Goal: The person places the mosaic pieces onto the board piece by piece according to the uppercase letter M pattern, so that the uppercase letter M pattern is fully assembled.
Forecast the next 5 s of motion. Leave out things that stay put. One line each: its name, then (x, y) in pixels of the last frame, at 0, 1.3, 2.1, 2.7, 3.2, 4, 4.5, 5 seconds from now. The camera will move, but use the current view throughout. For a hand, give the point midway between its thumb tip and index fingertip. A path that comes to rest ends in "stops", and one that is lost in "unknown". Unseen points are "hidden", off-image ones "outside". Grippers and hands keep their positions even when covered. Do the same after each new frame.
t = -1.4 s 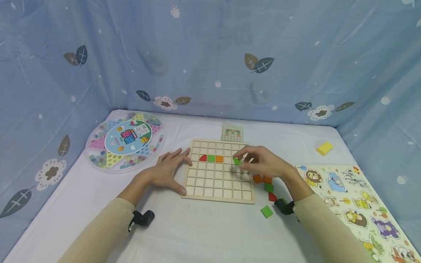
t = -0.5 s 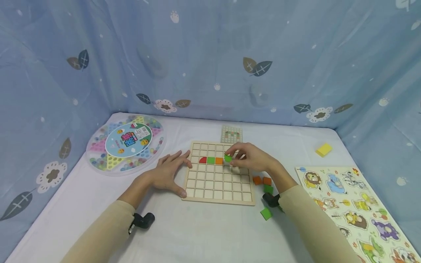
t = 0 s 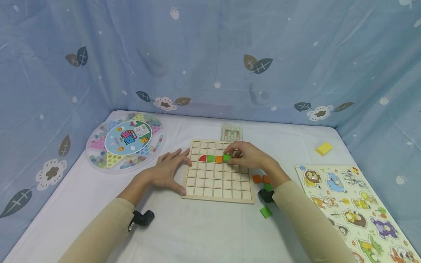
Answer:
right hand: (227, 159) (229, 161) (241, 166) (252, 175) (260, 185) (269, 193) stops

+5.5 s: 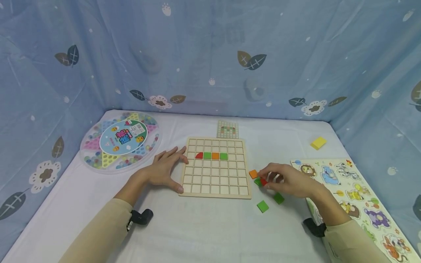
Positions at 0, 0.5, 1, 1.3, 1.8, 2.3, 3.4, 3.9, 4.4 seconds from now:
red quarter-circle tile: (264, 182) (259, 176) (251, 170) (246, 165) (239, 160) (235, 156) (232, 155) stops
right hand: (264, 183) (259, 178) (252, 173) (247, 168) (240, 163) (236, 159) (231, 157) stops

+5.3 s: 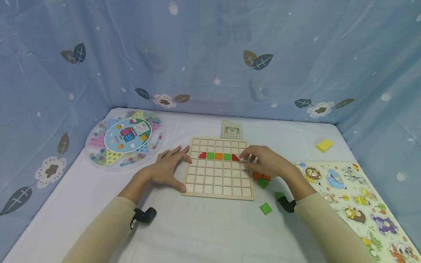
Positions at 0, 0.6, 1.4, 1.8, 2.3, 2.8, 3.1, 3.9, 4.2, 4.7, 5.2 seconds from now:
green square tile: (263, 183) (263, 183) (263, 183) (266, 187) (262, 184) (256, 172) (250, 167) (226, 156) (220, 155) (207, 156) (203, 158)
right hand: (244, 163) (253, 172) (261, 184) (266, 188) (262, 184) (257, 173) (252, 168) (229, 158) (221, 157) (208, 156) (203, 160)

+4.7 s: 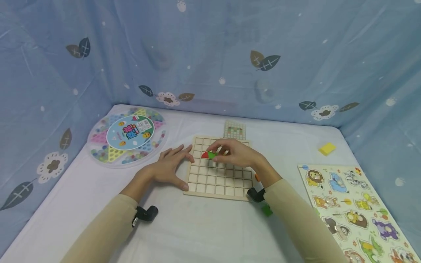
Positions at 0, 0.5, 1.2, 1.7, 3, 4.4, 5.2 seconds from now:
green square tile: (211, 156) (206, 158) (205, 160) stops
right hand: (212, 156) (206, 160) (204, 162) (203, 161) (223, 163) (257, 177) (260, 177)

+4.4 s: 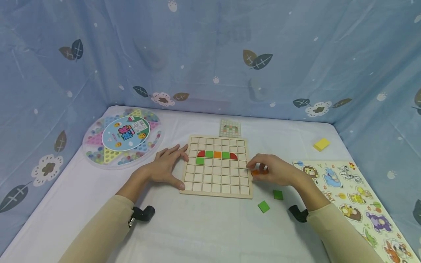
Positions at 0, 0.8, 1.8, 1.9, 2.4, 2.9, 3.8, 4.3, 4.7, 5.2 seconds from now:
orange square tile: (255, 173) (255, 174) (242, 165) (239, 164) (225, 161) (217, 159) (203, 160) (199, 163) (199, 166) (198, 167)
right hand: (252, 175) (256, 175) (242, 167) (239, 166) (226, 162) (218, 161) (203, 161) (198, 163) (197, 166) (197, 167)

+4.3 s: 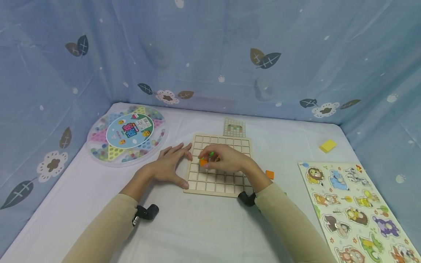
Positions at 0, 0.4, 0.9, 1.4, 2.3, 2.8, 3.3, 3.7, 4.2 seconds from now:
right hand: (202, 163) (201, 166) (201, 166) (201, 167) (219, 166) (234, 171) (251, 175) (262, 184) (273, 189)

